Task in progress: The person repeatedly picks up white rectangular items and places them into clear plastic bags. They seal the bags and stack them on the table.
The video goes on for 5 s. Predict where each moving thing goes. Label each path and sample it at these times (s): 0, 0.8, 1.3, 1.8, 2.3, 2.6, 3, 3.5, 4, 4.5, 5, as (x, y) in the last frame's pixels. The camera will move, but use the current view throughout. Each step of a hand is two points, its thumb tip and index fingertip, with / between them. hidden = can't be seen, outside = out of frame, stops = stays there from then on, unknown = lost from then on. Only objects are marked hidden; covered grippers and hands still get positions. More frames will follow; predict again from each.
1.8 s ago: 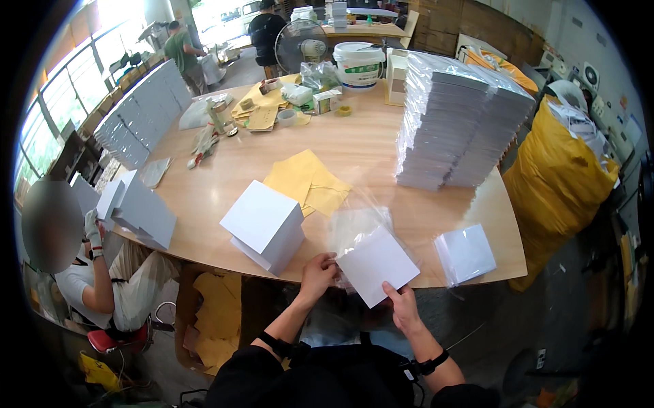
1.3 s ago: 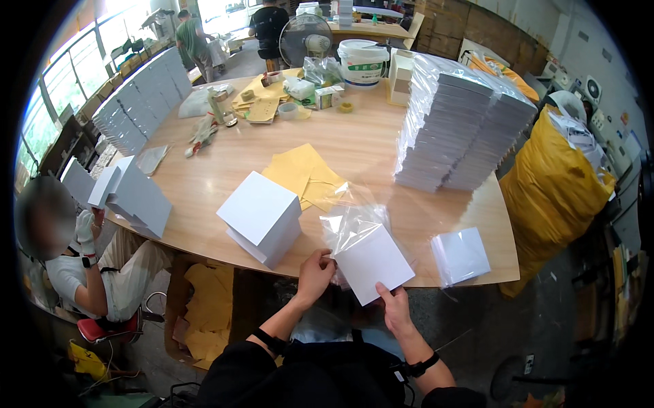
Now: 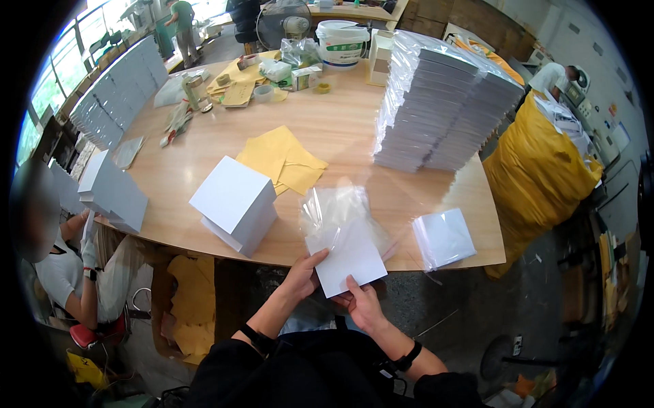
stack of white paper sheets: (348, 258) (332, 257) (339, 252) (328, 249) (325, 246) (327, 246) (327, 246) (325, 244) (326, 244) (322, 253) (323, 256)
clear plastic bag: (337, 226) (330, 245) (338, 250) (328, 257) stops
left hand: (325, 251)/(333, 248) (318, 263)/(324, 260) (324, 273)/(330, 271) (312, 274)/(318, 275) (301, 270)/(305, 281) (287, 271)/(284, 271) (348, 301)/(347, 295) (314, 305)/(308, 300) (274, 288)/(278, 273) (292, 280)/(291, 280) (290, 263)/(301, 269)
right hand: (351, 276)/(342, 271) (337, 277)/(325, 284) (340, 278)/(327, 277) (344, 300)/(339, 301) (346, 272)/(343, 283) (350, 282)/(343, 291) (356, 295)/(343, 298) (348, 263)/(339, 276) (360, 286)/(354, 273) (355, 272)/(360, 276) (354, 266)/(350, 279)

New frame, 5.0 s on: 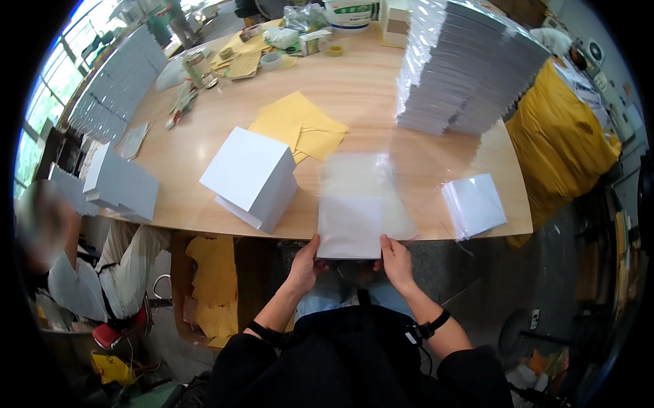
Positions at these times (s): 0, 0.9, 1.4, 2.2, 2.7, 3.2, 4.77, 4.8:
stack of white paper sheets: (350, 227) (377, 197) (482, 201) stops
clear plastic bag: (350, 227) (378, 197) (478, 200) stops
pile of clear plastic bags: (365, 184) (365, 184) (365, 184) (361, 197) (361, 196) (365, 190) (370, 184) (370, 184)
left hand: (314, 237)/(326, 242) (329, 214)/(335, 228) (476, 219)/(454, 227) (345, 204)/(344, 187) (338, 237)/(337, 224) (328, 241)/(328, 231) (235, 199)/(225, 176) (234, 199)/(225, 176)
right hand: (383, 237)/(378, 251) (411, 216)/(396, 227) (506, 211)/(501, 214) (515, 210)/(521, 204) (414, 206)/(416, 204) (349, 226)/(351, 217) (300, 225)/(313, 229) (299, 226)/(312, 229)

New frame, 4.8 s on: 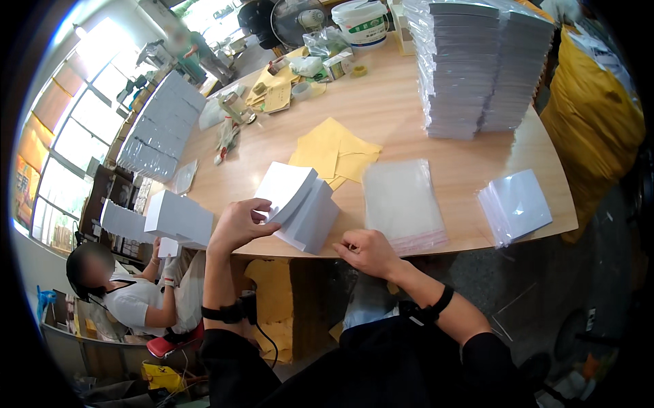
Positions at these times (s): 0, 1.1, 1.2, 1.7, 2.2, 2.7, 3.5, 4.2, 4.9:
stack of white paper sheets: (286, 192) (280, 188) (282, 187) (279, 187) (272, 189) (274, 195) (412, 232) (478, 272) (455, 253)
left hand: (277, 227)/(268, 207) (266, 219)/(265, 207) (267, 218)/(267, 207) (265, 221)/(264, 208) (248, 200)/(225, 181) (264, 208)/(261, 195) (381, 223)/(383, 214) (443, 224)/(436, 202) (430, 196)/(430, 190)
right hand: (337, 247)/(350, 249) (273, 222)/(296, 202) (274, 220)/(297, 202) (298, 185)/(309, 189) (285, 197)/(281, 184) (295, 208)/(297, 185) (428, 253)/(424, 242) (496, 287)/(489, 279) (474, 264)/(466, 262)

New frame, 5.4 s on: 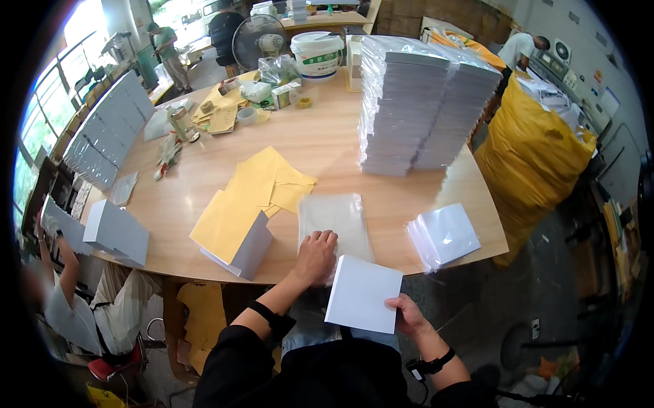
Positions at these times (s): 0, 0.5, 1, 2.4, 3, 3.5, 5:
stack of white paper sheets: (364, 294) (351, 284) (354, 273) (341, 272) (338, 270) (327, 258) (324, 260)
clear plastic bag: (333, 232) (334, 227) (334, 226) (329, 238) (336, 266) (329, 266) (324, 270)
left hand: (333, 249)/(332, 242) (328, 255)/(332, 242) (315, 248)/(303, 238) (318, 256)/(323, 252) (327, 291)/(331, 286) (313, 292)/(320, 295) (353, 311)/(350, 308)
right hand: (386, 299)/(375, 294) (373, 290)/(363, 289) (373, 284)/(363, 284) (348, 292)/(343, 297) (350, 295)/(336, 297) (346, 298)/(339, 304) (356, 288)/(344, 296)

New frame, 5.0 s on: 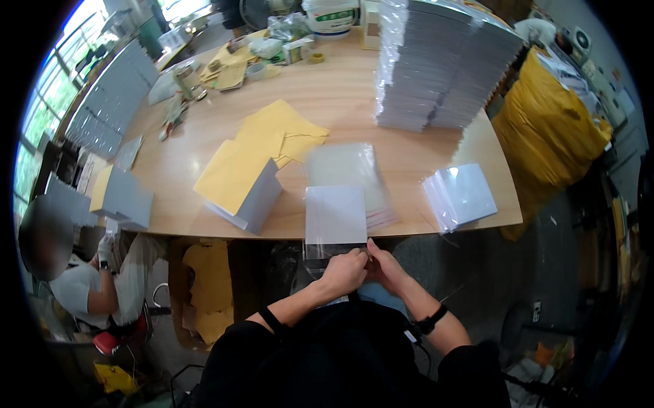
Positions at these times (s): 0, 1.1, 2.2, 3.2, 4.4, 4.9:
stack of white paper sheets: (336, 215) (331, 228) (336, 231) (465, 195) stops
clear plastic bag: (336, 225) (331, 228) (336, 231) (463, 195) stops
left hand: (364, 271)/(362, 268) (301, 253)/(303, 257) (295, 236)/(312, 245) (449, 216)/(437, 221) (232, 205)/(219, 185) (230, 202)/(218, 184)
right hand: (368, 246)/(355, 254) (368, 243)/(371, 250) (370, 234)/(358, 250) (494, 202)/(488, 202) (267, 207)/(269, 208) (267, 204)/(266, 204)

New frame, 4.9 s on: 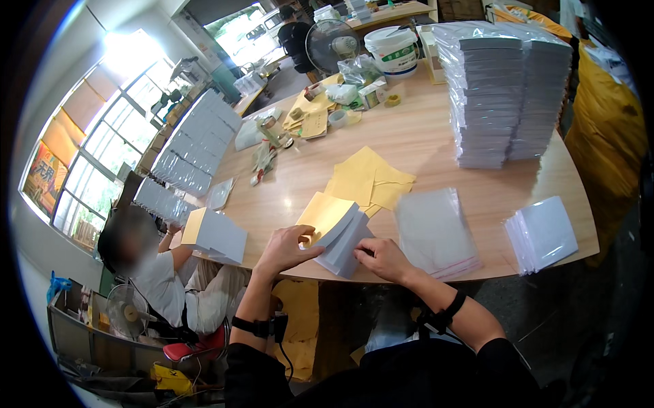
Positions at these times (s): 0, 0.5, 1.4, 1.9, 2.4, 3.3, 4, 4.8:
stack of white paper sheets: (330, 222) (328, 224) (326, 211) (349, 234) (361, 227) (394, 257) (382, 275) (518, 246)
yellow paper sheet: (325, 216) (323, 217) (322, 214) (334, 227) (279, 247) hidden hidden hidden
yellow paper sheet: hidden hidden hidden hidden hidden (358, 288) (333, 275) (286, 302)
left hand: (322, 250)/(311, 233) (319, 250)/(310, 234) (299, 214)/(306, 204) (310, 227)/(328, 233) (261, 246)/(255, 230) (352, 278)/(366, 261) (314, 288)/(317, 287) (296, 332)/(290, 332)
right hand: (357, 252)/(357, 252) (348, 243)/(346, 240) (340, 221)/(332, 201) (355, 227)/(352, 219) (381, 223)/(370, 215) (408, 252)/(391, 242) (396, 268)/(386, 256) (536, 258)/(540, 242)

